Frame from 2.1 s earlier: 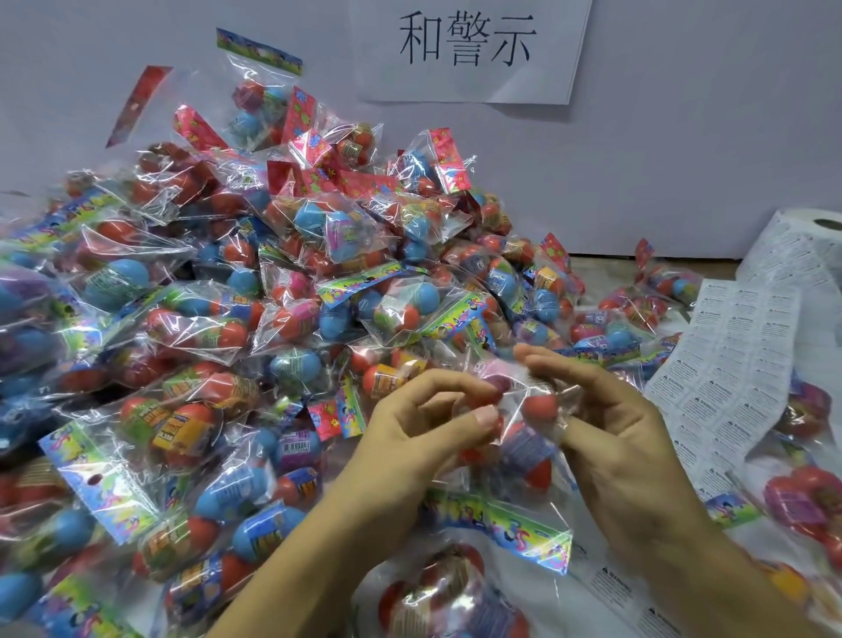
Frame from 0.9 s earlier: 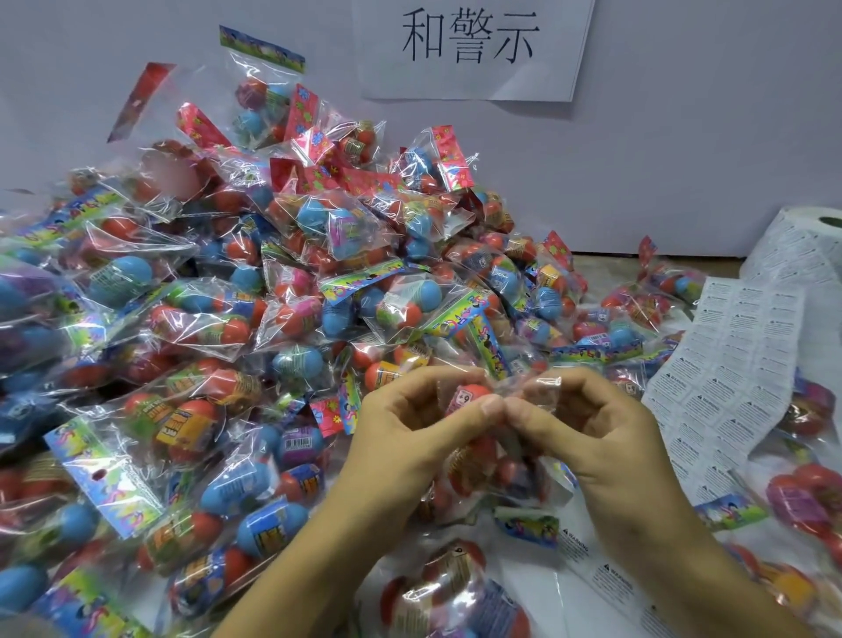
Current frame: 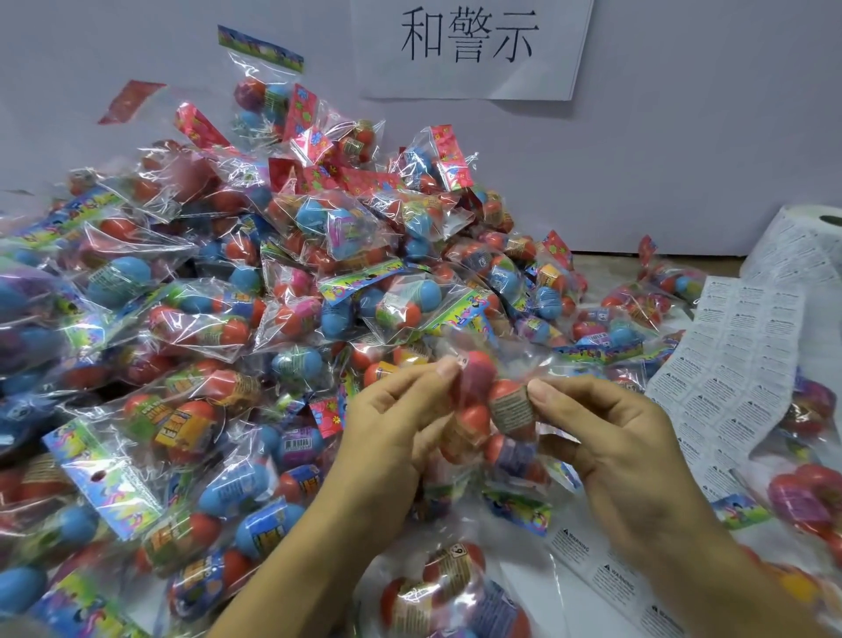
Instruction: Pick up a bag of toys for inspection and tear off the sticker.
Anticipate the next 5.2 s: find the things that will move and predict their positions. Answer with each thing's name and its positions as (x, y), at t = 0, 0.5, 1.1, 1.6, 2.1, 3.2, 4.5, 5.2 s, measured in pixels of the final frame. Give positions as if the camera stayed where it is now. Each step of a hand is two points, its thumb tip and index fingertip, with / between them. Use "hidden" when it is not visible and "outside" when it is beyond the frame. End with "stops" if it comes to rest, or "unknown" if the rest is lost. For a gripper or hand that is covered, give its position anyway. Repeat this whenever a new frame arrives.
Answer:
clear bag of four red toy eggs: (492, 424) (502, 418) (504, 428) (500, 426) (500, 427) (499, 430) (502, 442) (479, 436)
left hand: (467, 365)/(474, 371) (452, 377)/(465, 370) (458, 359)/(462, 360) (434, 361)/(453, 367) (447, 373)/(451, 358) (434, 365)/(448, 352) (452, 359)/(465, 362) (470, 378)/(472, 361)
right hand: (537, 394)/(519, 391) (553, 390)/(553, 389) (546, 393)/(537, 375) (549, 386)/(543, 376) (549, 389)/(548, 383) (544, 394)/(539, 389) (533, 403)/(521, 393) (492, 423)/(479, 376)

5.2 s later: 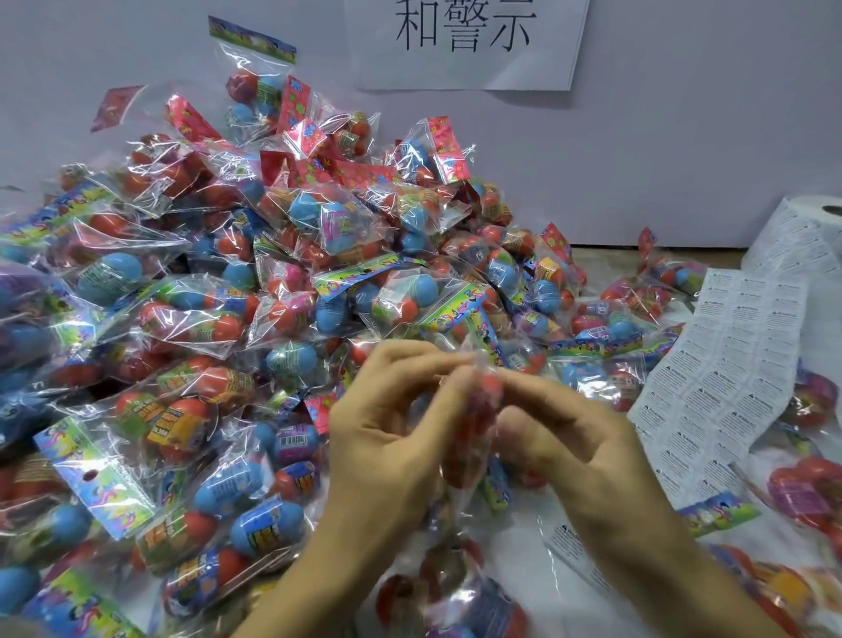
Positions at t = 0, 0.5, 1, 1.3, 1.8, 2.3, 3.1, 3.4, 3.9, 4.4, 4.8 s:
clear bag of four red toy eggs: (474, 431) (494, 450) (493, 448) (493, 448) (480, 447) (481, 452) (489, 446) (489, 455) (495, 436) (484, 401) (490, 411)
left hand: (465, 373)/(467, 355) (480, 376)/(478, 359) (466, 371)/(473, 382) (448, 353)/(462, 379) (431, 349)/(452, 378) (436, 352)/(454, 372) (442, 365)/(468, 377) (498, 388)/(493, 398) (465, 365)/(497, 379) (493, 417)/(486, 361) (495, 399)/(489, 337)
right hand: (487, 418)/(474, 371) (514, 404)/(507, 385) (548, 389)/(521, 391) (583, 388)/(543, 385) (558, 390)/(527, 382) (544, 400)/(498, 398) (559, 391)/(515, 383) (520, 405)/(512, 391) (564, 382)/(527, 372) (680, 311)/(651, 318) (609, 542)/(582, 427)

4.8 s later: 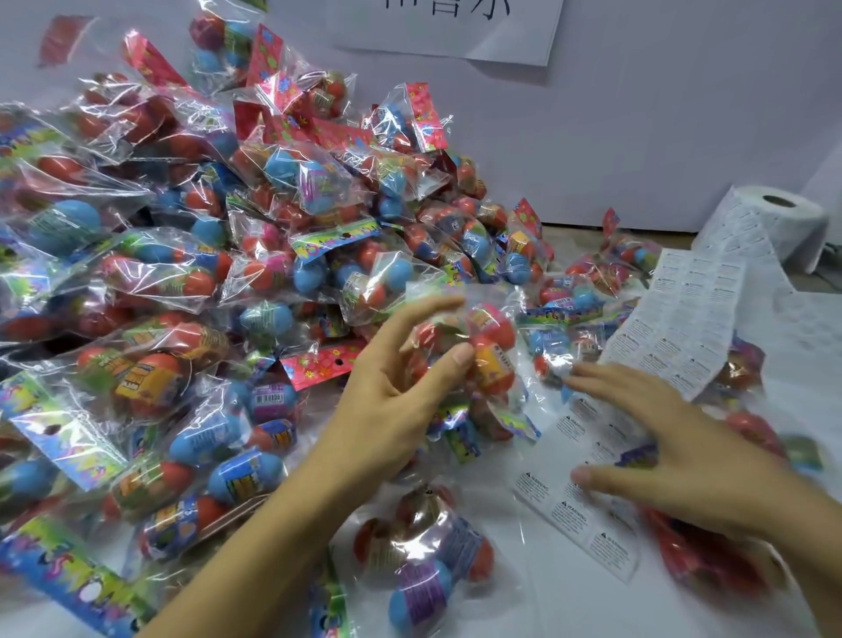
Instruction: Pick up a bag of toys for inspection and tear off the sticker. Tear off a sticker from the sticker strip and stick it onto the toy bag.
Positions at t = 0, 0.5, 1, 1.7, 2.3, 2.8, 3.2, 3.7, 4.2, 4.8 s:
clear bag of four red toy eggs: (466, 366) (446, 337) (452, 340) (461, 336) (458, 333) (458, 328) (466, 331) (466, 330) (466, 328) (468, 335)
white strip of warning stickers: (667, 353) (681, 334) (649, 306) (618, 310) (625, 315) (627, 315) stops
small white warning sticker: hidden hidden (487, 355) (486, 351) (489, 356) (487, 351) (489, 361) (491, 362) (499, 366) (495, 371)
left hand: (471, 354)/(467, 297) (453, 359)/(461, 345) (506, 388)/(494, 381) (478, 379)/(494, 379) (488, 380)/(492, 377) (484, 384)/(495, 375) (497, 390)/(505, 378) (497, 393)/(500, 387) (501, 391)/(499, 386) (500, 403)/(511, 392)
right hand: (568, 483)/(548, 385) (567, 410)/(566, 403) (525, 324)/(527, 328) (485, 375)/(491, 355) (508, 371)/(503, 358) (502, 378)/(493, 353) (507, 379)/(498, 366) (515, 370)/(504, 365) (515, 372)/(510, 368) (509, 387)/(507, 385)

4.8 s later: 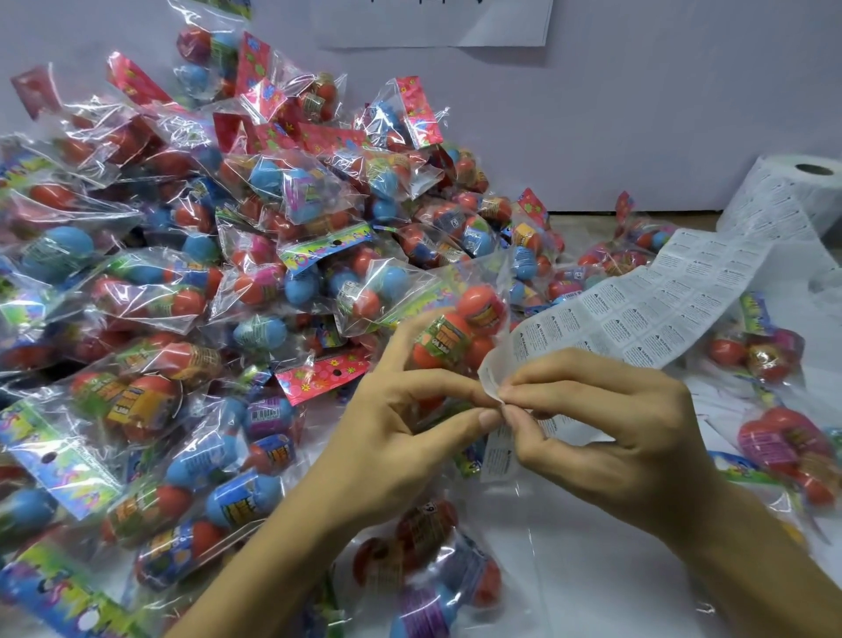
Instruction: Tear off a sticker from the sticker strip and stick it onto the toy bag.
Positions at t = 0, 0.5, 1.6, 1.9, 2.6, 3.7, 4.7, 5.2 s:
clear bag of four red toy eggs: (462, 342) (463, 345) (411, 323) (441, 339) (408, 297) (442, 364) (381, 308) (371, 319)
white strip of warning stickers: (638, 317) (639, 316) (647, 295) (639, 307) (639, 317) (639, 331) (652, 331) (652, 331)
small white warning sticker: (493, 379) (500, 379) (553, 347) (526, 367) (505, 390) (506, 385) (533, 354) (521, 344)
left hand: (499, 413)/(509, 402) (499, 415)/(508, 411) (414, 327)/(407, 258) (426, 341)/(341, 283) (374, 293)/(373, 284) (493, 395)/(462, 401) (392, 315)/(387, 290) (383, 313)/(357, 290)
right hand: (510, 395)/(507, 393) (521, 390)/(514, 391) (571, 346)/(567, 355) (551, 370)/(543, 382) (513, 394)/(513, 404) (515, 382)/(515, 392) (547, 358)/(553, 340) (550, 351)/(541, 321)

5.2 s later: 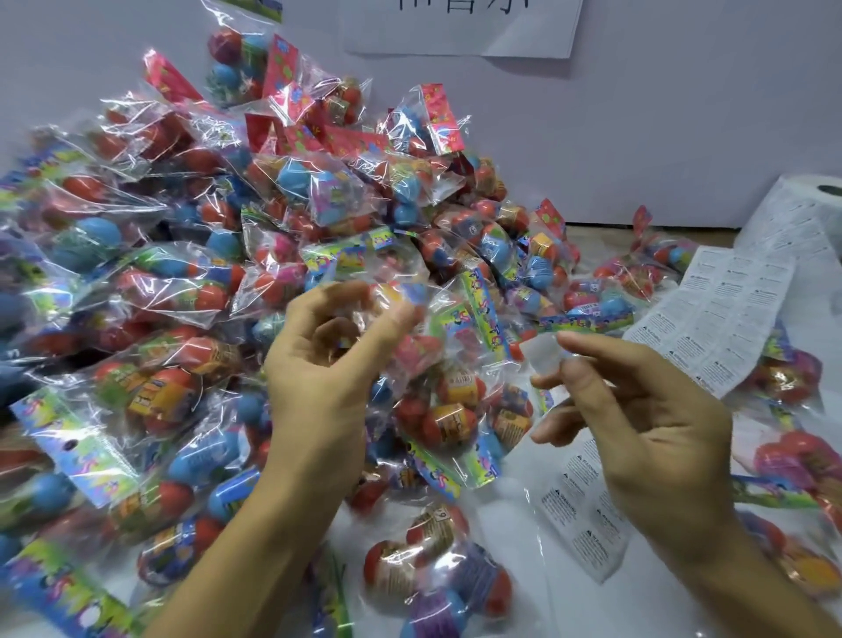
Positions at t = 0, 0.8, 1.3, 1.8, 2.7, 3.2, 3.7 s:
clear bag of four red toy eggs: (392, 322) (498, 376) (481, 360) (480, 350) (474, 350) (449, 381) (448, 380)
small white warning sticker: (543, 354) (552, 375) (500, 391) (555, 358) (563, 358) (546, 363) (529, 367)
left hand: (405, 316)/(379, 293) (499, 371)/(513, 405) (506, 389)/(497, 390) (497, 395)/(440, 262) (484, 368)/(472, 323) (515, 383)/(463, 352) (517, 391)/(469, 359)
right hand: (572, 362)/(564, 331) (540, 389)/(575, 356) (530, 400)/(518, 392) (573, 374)/(573, 382) (573, 377)/(582, 381) unknown

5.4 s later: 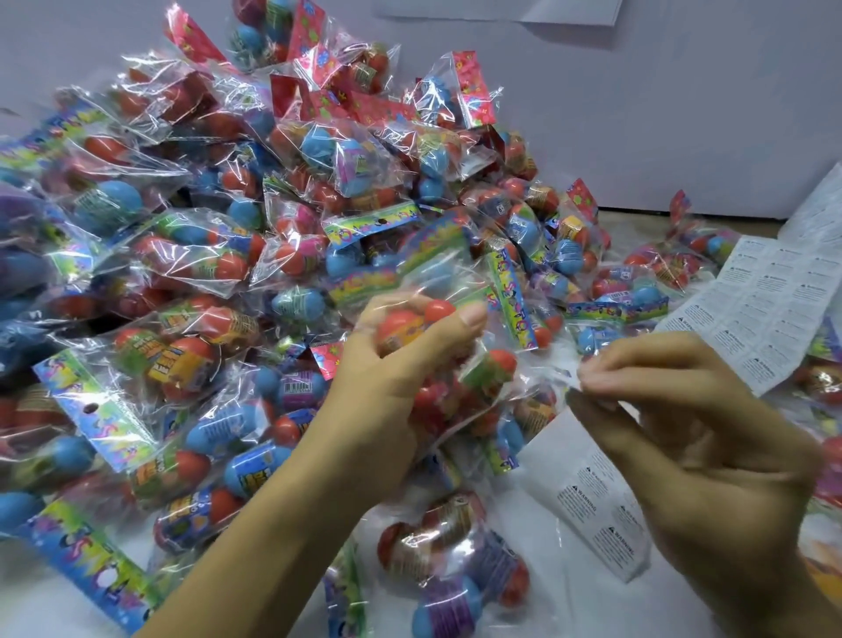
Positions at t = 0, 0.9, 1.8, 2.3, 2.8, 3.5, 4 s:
clear bag of four red toy eggs: hidden (507, 331) (520, 342) (523, 346) (523, 344) (515, 347) (511, 339)
small white warning sticker: hidden (573, 357) (560, 372) (555, 372) (553, 369) (545, 380) (541, 371)

